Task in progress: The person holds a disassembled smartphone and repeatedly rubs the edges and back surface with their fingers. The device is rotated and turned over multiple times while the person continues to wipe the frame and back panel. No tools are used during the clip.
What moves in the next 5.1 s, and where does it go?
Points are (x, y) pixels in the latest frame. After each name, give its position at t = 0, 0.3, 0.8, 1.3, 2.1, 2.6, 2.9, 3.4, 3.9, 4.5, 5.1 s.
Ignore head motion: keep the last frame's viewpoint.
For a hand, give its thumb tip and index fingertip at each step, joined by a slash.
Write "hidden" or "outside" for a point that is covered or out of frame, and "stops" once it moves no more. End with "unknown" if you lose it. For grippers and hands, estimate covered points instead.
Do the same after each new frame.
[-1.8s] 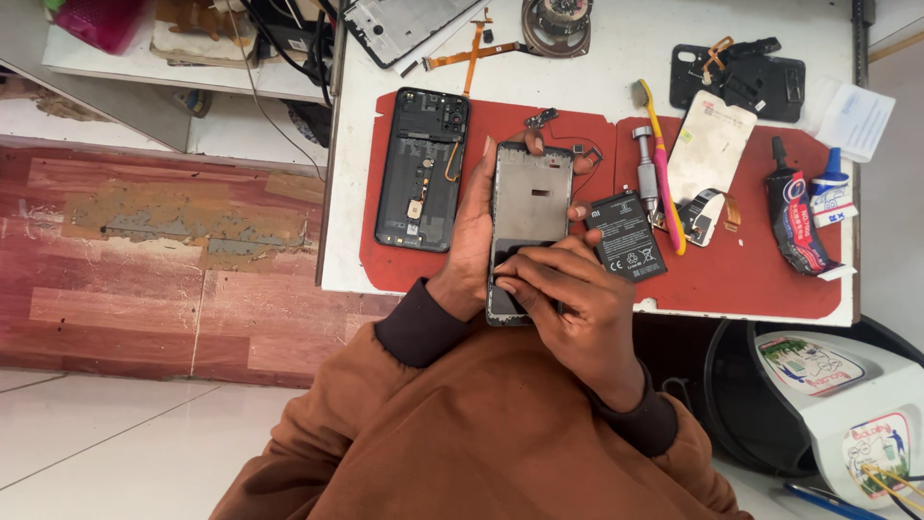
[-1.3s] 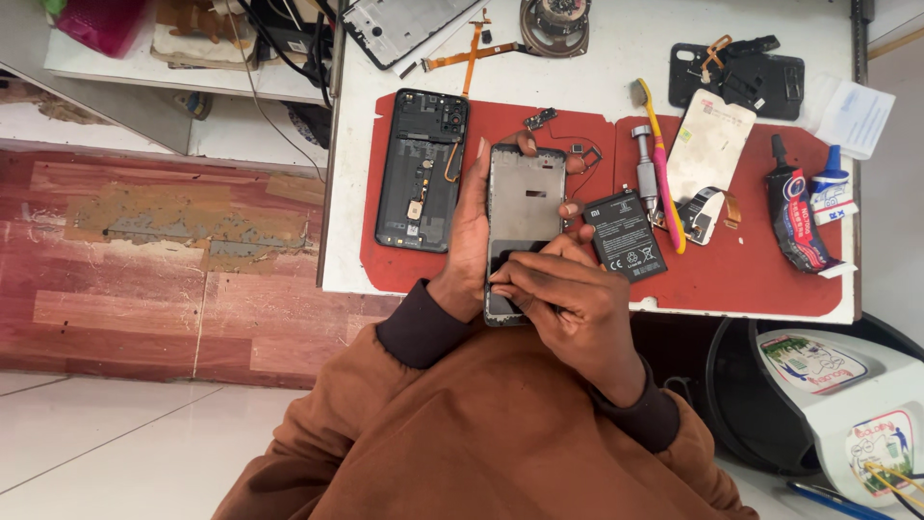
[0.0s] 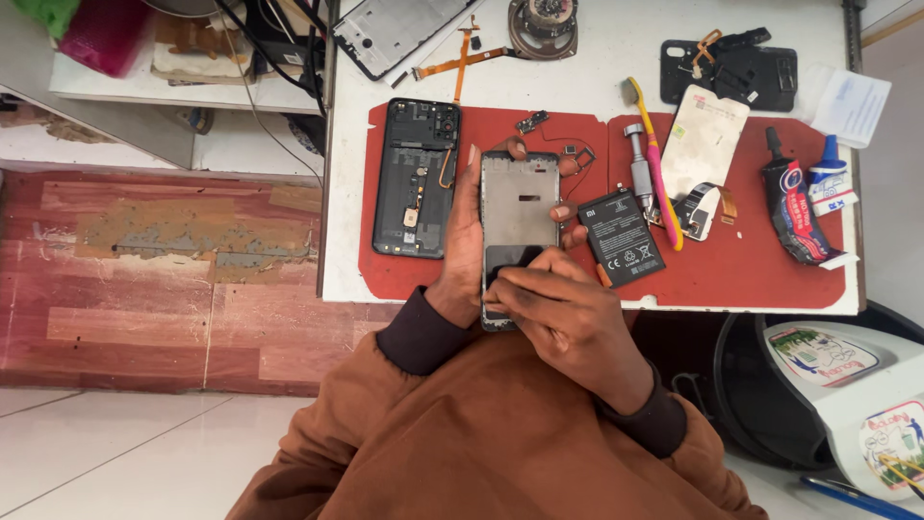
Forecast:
grey and black smartphone frame: (520, 240) (522, 239) (520, 241) (522, 240) (521, 244) (530, 199) (523, 194) (525, 195) (518, 197) (523, 201) (528, 201)
left hand: (472, 151)/(522, 162) (469, 150)/(522, 162) (466, 153)/(518, 165) (470, 151)/(522, 166) (471, 154)/(523, 169) (463, 152)/(559, 118) (463, 147)/(560, 122) (468, 153)/(561, 127) (462, 157)/(555, 150) (472, 162)/(553, 169) (476, 160)/(560, 170)
right hand: (504, 309)/(496, 289) (501, 295)/(504, 278) (497, 301)/(498, 281) (498, 294)/(503, 275) (503, 310)/(499, 294) (514, 242)/(520, 230) (514, 256)/(517, 232) (507, 253)/(506, 231) (502, 255)/(497, 237) (505, 255)/(506, 239) (506, 262)/(507, 246)

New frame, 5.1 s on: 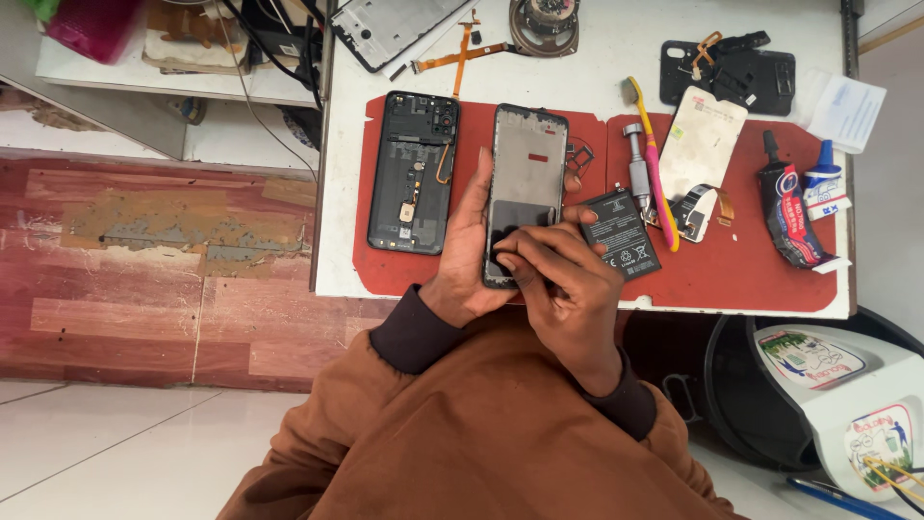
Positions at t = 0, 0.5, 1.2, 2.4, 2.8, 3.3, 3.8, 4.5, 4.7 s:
left hand: (473, 151)/(559, 163) (469, 149)/(559, 160) (468, 148)/(559, 159) (466, 150)/(558, 157) (467, 150)/(562, 170) (471, 146)/(564, 172) (468, 148)/(558, 155) (468, 149)/(554, 154) (458, 146)/(552, 145)
right hand: (503, 255)/(504, 239) (499, 259)/(499, 242) (497, 254)/(500, 239) (491, 251)/(499, 236) (498, 264)/(494, 247) (501, 262)/(502, 249) (494, 260)/(497, 246) (534, 265)/(534, 262) (738, 257)/(726, 242)

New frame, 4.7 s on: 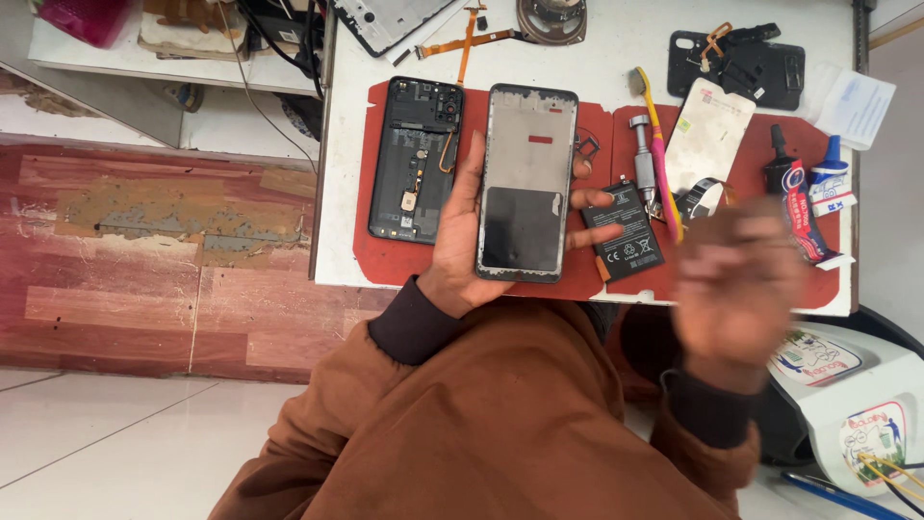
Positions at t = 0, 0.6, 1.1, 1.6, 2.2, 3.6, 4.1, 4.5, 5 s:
left hand: (472, 134)/(570, 135) (482, 134)/(584, 140) (488, 134)/(590, 128) (486, 133)/(591, 132) (485, 137)/(589, 133) (481, 141)/(561, 154) (482, 137)/(566, 151) (480, 138)/(561, 148) (484, 136)/(570, 147)
right hand: (757, 256)/(745, 241) outside (579, 231)/(586, 204) (513, 256)/(514, 229) (507, 255)/(509, 233) (504, 259)/(504, 240) (505, 260)/(503, 243) (502, 261)/(499, 244) (511, 272)/(505, 254)

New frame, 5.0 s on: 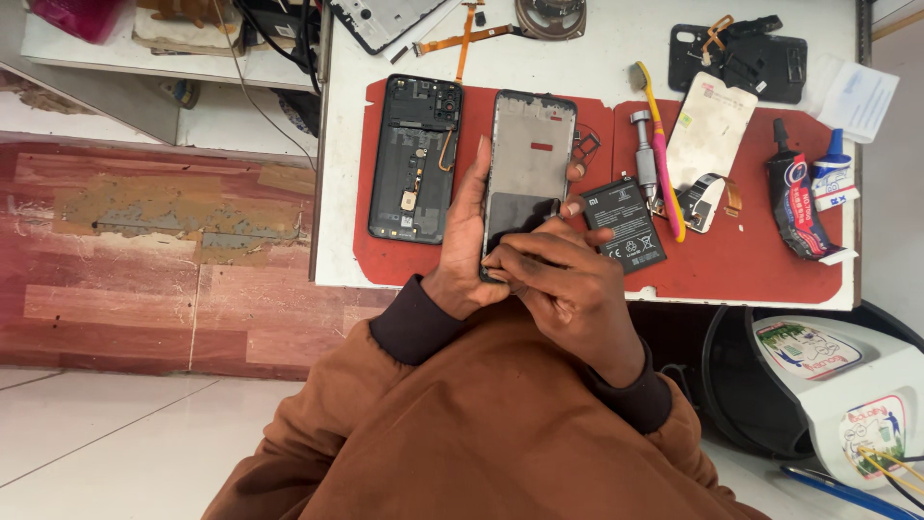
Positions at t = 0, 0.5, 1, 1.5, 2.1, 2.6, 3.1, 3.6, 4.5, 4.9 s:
right hand: (505, 273)/(498, 255) (503, 261)/(504, 244) (501, 267)/(502, 250) (500, 273)/(492, 258) (512, 259)/(511, 236) (499, 261)/(503, 242) (494, 261)/(499, 244) (504, 274)/(496, 255) (490, 261)/(494, 242) (503, 277)/(492, 261)

